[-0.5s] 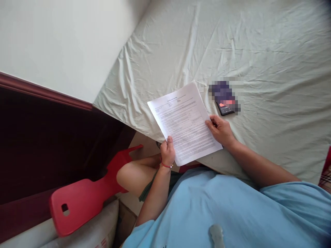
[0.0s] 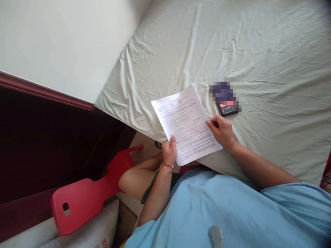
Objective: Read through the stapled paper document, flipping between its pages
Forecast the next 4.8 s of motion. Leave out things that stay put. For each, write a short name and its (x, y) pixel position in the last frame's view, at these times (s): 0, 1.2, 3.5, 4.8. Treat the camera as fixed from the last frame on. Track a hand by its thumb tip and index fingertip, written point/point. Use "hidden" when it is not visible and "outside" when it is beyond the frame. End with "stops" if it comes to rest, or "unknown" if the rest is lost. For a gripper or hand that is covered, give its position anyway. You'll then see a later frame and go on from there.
stapled white paper document: (187, 124) (193, 130) (175, 138) (185, 133)
right hand: (207, 122)/(210, 126) (208, 123)/(210, 121) (205, 126)/(204, 119) (200, 149)/(187, 142)

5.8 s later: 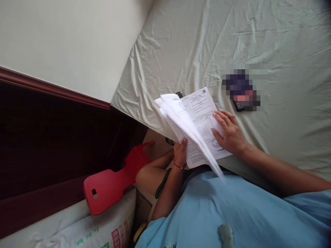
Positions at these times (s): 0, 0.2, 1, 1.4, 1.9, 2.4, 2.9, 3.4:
right hand: (214, 128)/(212, 114) (214, 128)/(213, 112) (215, 128)/(213, 114) (218, 125)/(216, 112) (217, 125)/(215, 126) (218, 133)/(207, 129) (209, 151)/(196, 134) (209, 141)/(198, 136)

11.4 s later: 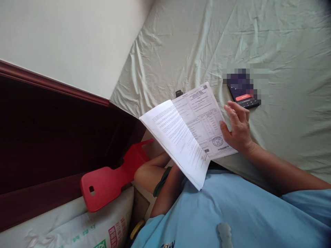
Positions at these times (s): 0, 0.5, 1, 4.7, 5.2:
right hand: (221, 122)/(222, 105) (217, 125)/(217, 110) (215, 125)/(214, 113) (211, 171)/(198, 169) (211, 172)/(198, 169)

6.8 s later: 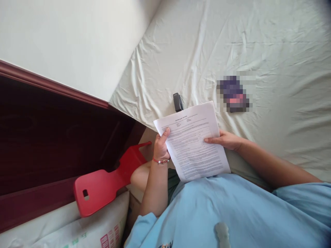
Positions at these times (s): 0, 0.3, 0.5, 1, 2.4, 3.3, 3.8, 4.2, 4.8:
stapled white paper document: (193, 142) (195, 141) (197, 141) (202, 140) (203, 141) (204, 139) (198, 142) (192, 131) (193, 123)
left hand: (169, 129)/(171, 127) (171, 127)/(172, 127) (174, 128)/(175, 127) (178, 124)/(178, 126) (180, 121)/(180, 122) unknown
right hand: (206, 142)/(198, 138) (205, 136)/(198, 135) (209, 125)/(202, 128) (210, 120)/(207, 124) (188, 119)/(182, 117) (188, 116)/(175, 111) (204, 114)/(205, 99) (204, 119)/(207, 125) (210, 114)/(210, 119)

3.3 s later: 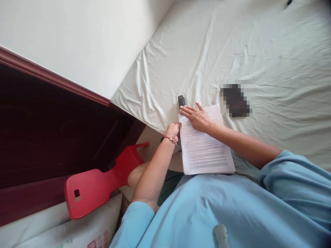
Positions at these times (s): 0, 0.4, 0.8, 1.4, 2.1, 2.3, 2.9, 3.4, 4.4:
stapled white paper document: (206, 141) (201, 143) (196, 132) (198, 124) (196, 123) stops
right hand: (191, 117)/(179, 111) (207, 116)/(210, 102) (208, 120)/(210, 126) (214, 116)/(213, 121) (213, 119)/(217, 122) (213, 119)/(216, 123) (215, 118)/(215, 118) (215, 118)/(217, 121) (212, 119)/(214, 126)

